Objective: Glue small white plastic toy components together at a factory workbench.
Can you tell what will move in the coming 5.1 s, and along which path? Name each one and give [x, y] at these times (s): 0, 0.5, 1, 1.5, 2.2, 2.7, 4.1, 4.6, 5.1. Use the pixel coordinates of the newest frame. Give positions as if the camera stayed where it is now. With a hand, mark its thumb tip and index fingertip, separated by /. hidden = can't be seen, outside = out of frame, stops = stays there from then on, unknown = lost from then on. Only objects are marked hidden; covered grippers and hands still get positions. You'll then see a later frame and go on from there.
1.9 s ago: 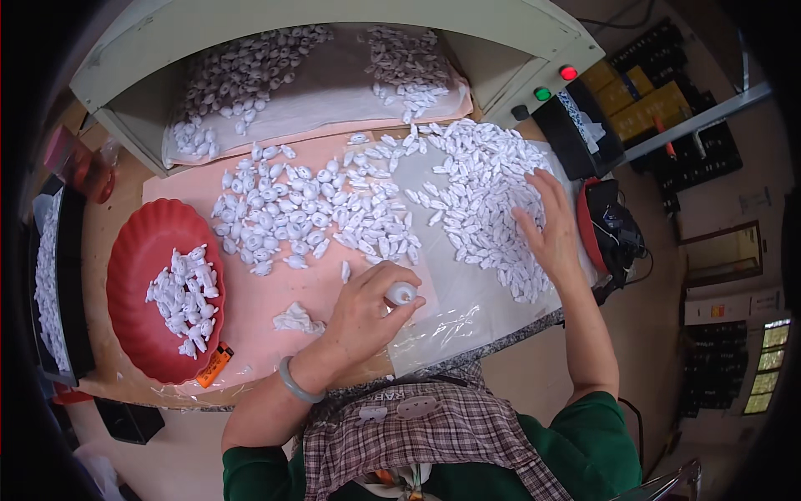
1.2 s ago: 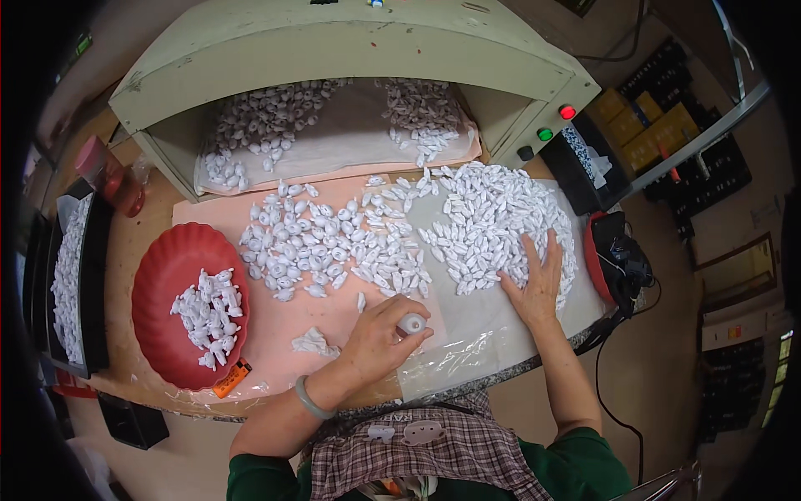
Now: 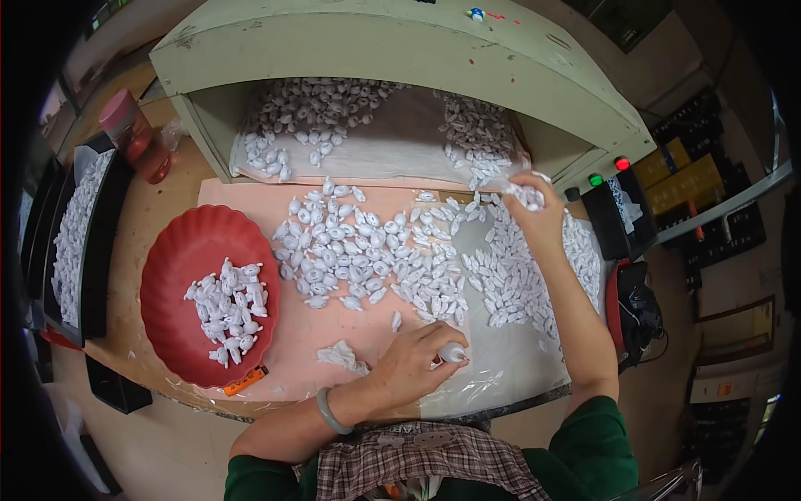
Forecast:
small translucent glue bottle: [452, 353] [450, 349] [454, 349] [444, 351] [449, 350] [459, 352] [477, 380] [480, 385] [483, 385]
handful of white plastic toy bodies: [527, 195] [413, 116] hidden hidden hidden hidden hidden hidden hidden
handful of white plastic toy bodies: hidden hidden hidden hidden [557, 276] [458, 129] hidden hidden hidden
left hand: [462, 362]/[459, 347] [460, 360]/[458, 341] [463, 361]/[462, 344] [458, 360]/[457, 345] [460, 359]/[458, 344] [467, 362]/[465, 345] [457, 380]/[458, 372] [451, 384]/[457, 374] unknown
right hand: [507, 197]/[513, 183] [407, 94]/[422, 73] [483, 121]/[485, 107] [510, 319]/[542, 272] [549, 272]/[552, 261] [439, 131]/[450, 121] [576, 206]/[590, 204] [575, 194]/[585, 202] [574, 194]/[585, 201]

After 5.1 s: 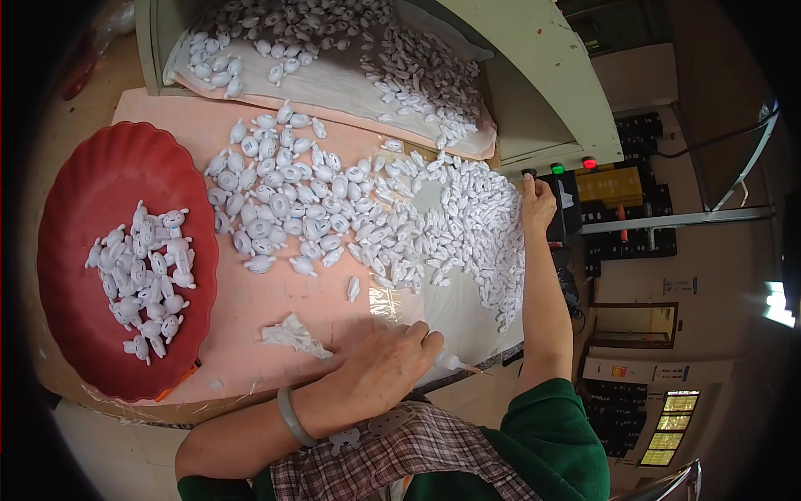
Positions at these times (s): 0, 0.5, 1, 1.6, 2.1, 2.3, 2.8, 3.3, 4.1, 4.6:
small translucent glue bottle: [449, 360] [453, 360] [443, 367] [410, 372] [407, 378] [407, 377] [409, 381] [402, 372] [418, 366] [449, 339]
right hand: [528, 174]/[533, 182] [535, 177]/[539, 184] [475, 152]/[480, 143] [461, 118]/[467, 111] [453, 78]/[456, 62] [467, 81]/[468, 66] [461, 84]/[462, 67] [470, 96]/[470, 85] [414, 382]/[405, 347] [448, 349]/[433, 316]

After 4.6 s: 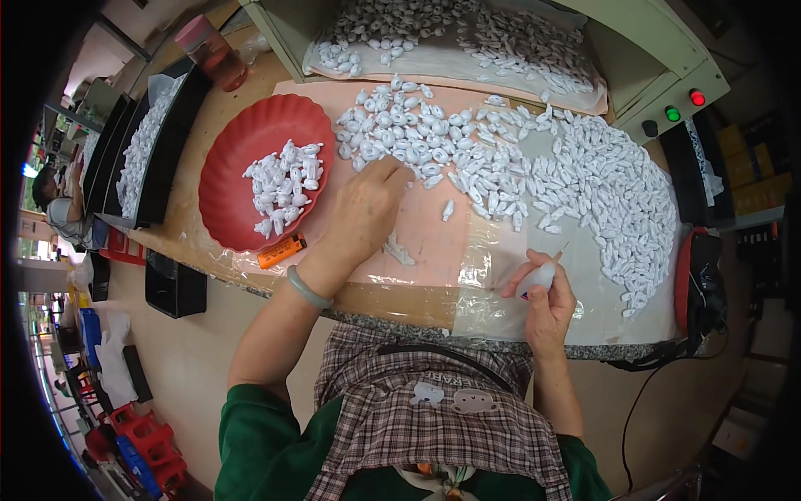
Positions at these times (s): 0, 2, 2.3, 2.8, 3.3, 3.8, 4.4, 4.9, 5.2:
small translucent glue bottle: [538, 279] [546, 306] [541, 306] [542, 306] [540, 305] [540, 307] [533, 321] [534, 319] [563, 284]
left hand: [395, 189]/[407, 178] [451, 292]/[469, 278] [452, 294]/[471, 278] [453, 292]/[472, 278] [455, 293]/[473, 282] [456, 298]/[475, 286] [455, 292]/[466, 283] stops
right hand: [532, 288]/[528, 252] [560, 315]/[562, 270] [552, 317]/[560, 270] [551, 317]/[559, 271] [552, 315]/[556, 270] [550, 321]/[558, 274] [528, 341]/[553, 297] [529, 339]/[554, 295] [564, 295]/[573, 260]

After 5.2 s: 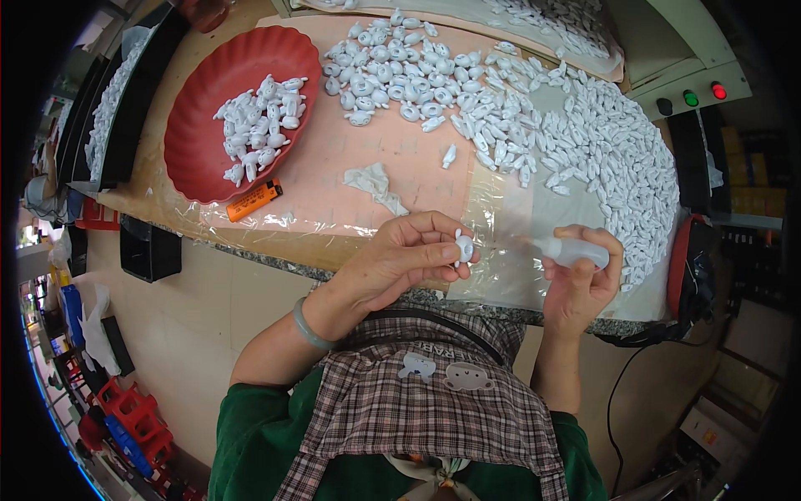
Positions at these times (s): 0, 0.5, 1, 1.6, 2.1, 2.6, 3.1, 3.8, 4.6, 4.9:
small translucent glue bottle: [577, 253] [500, 171] [503, 163] [510, 259] [488, 300] [486, 299] [485, 304] [484, 306] [523, 269] [525, 263]
white plastic toy dog head: [463, 248] [440, 256] [437, 244] [448, 242] [450, 267] [449, 269] [448, 272] [448, 272] [430, 246] [416, 239]
white plastic toy dog body: [449, 155] [449, 155] [465, 176] [466, 246] [459, 268] [457, 269] [455, 272] [454, 272] [447, 250] [425, 224]
left hand: [452, 249]/[465, 236] [430, 255]/[447, 243] [428, 247]/[443, 234] [442, 254]/[447, 230] [441, 268]/[450, 252] [439, 269]/[449, 256] [437, 271]/[447, 259] [435, 272]/[444, 261] [428, 257]/[435, 227] [400, 228]/[425, 215]
right hand: [580, 265]/[588, 228] [478, 169]/[488, 162] [466, 175]/[474, 160] [466, 252]/[473, 239] [461, 277]/[465, 265] [457, 278]/[461, 265] [455, 281]/[459, 268] [456, 283]/[459, 270] [480, 263]/[489, 231] [492, 252]/[500, 227]

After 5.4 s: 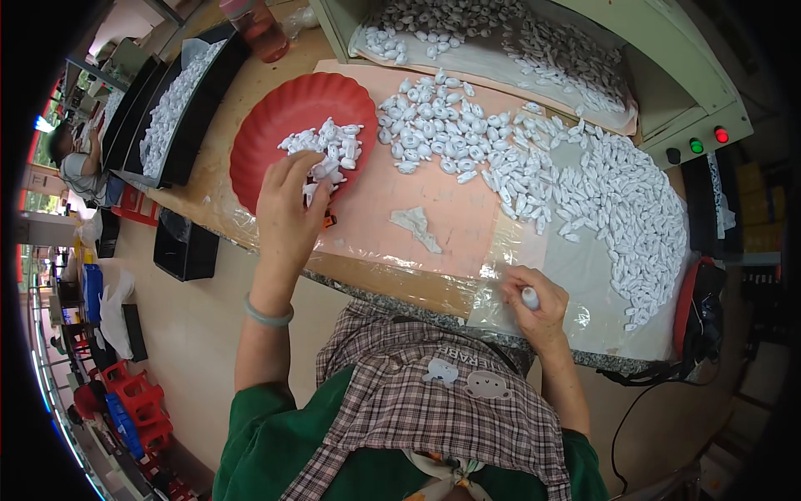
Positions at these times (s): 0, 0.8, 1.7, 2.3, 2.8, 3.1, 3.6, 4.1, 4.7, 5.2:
small translucent glue bottle: [531, 298] [525, 297] [545, 278] [568, 292] [562, 299] [559, 300] [557, 301] [552, 312] [560, 304] [576, 242]
white plastic toy dog head: [448, 165] [455, 176] [486, 251] [488, 272] [488, 276] [487, 277] [487, 283] [483, 282] [482, 275] [473, 272]
left hand: [329, 180]/[327, 157] [449, 183]/[452, 170] [482, 260]/[496, 240] [477, 271]/[494, 258] [477, 275]/[495, 263] [477, 276]/[495, 264] [476, 279]/[495, 270] [474, 278]/[491, 273] [471, 273]/[482, 267] [464, 272]/[477, 262]
right hand: [508, 285]/[512, 269] [503, 287]/[508, 271] [537, 280]/[539, 263] [577, 296]/[581, 258] [565, 309]/[577, 273] [562, 310]/[574, 273] [561, 314]/[573, 273] [548, 330]/[570, 287] [550, 316]/[570, 282] [555, 237]/[566, 220]

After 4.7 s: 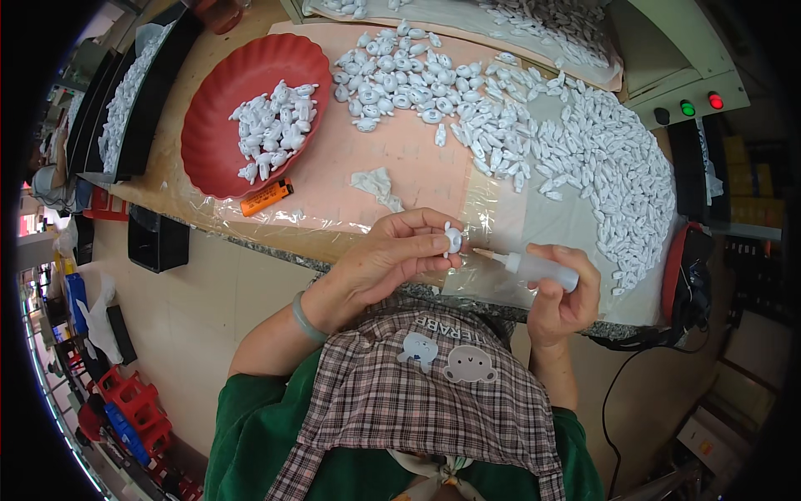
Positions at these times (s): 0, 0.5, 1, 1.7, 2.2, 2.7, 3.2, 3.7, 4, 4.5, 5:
small translucent glue bottle: [543, 271] [556, 201] [535, 197] [514, 262] [506, 300] [503, 312] [500, 313] [499, 308] [498, 305] [501, 291] [509, 277]
white plastic toy dog head: [453, 239] [443, 237] [439, 235] [452, 241] [452, 273] [453, 279] [453, 281] [452, 275] [452, 273] [449, 259] [435, 241]
white plastic toy dog body: hidden [544, 185] [517, 207] [468, 244] [466, 274] [464, 281] [464, 283] [462, 276] [462, 275] [462, 261] [453, 245]
left hand: [442, 238]/[454, 230] [433, 236]/[448, 225] [428, 235]/[443, 223] [448, 251]/[455, 230] [448, 283]/[459, 262] [448, 290]/[460, 269] [448, 290]/[460, 269] [448, 285]/[459, 264] [447, 283]/[459, 264] [440, 267]/[454, 246] [430, 251]/[439, 229]
right hand: [533, 284]/[554, 245] [533, 196]/[545, 176] [522, 195]/[530, 179] [474, 251]/[478, 240] [465, 277]/[475, 268] [463, 286]/[474, 277] [463, 288]/[474, 280] [463, 282]/[473, 274] [463, 281]/[472, 270] [462, 270]/[473, 253] [475, 258]/[483, 241]

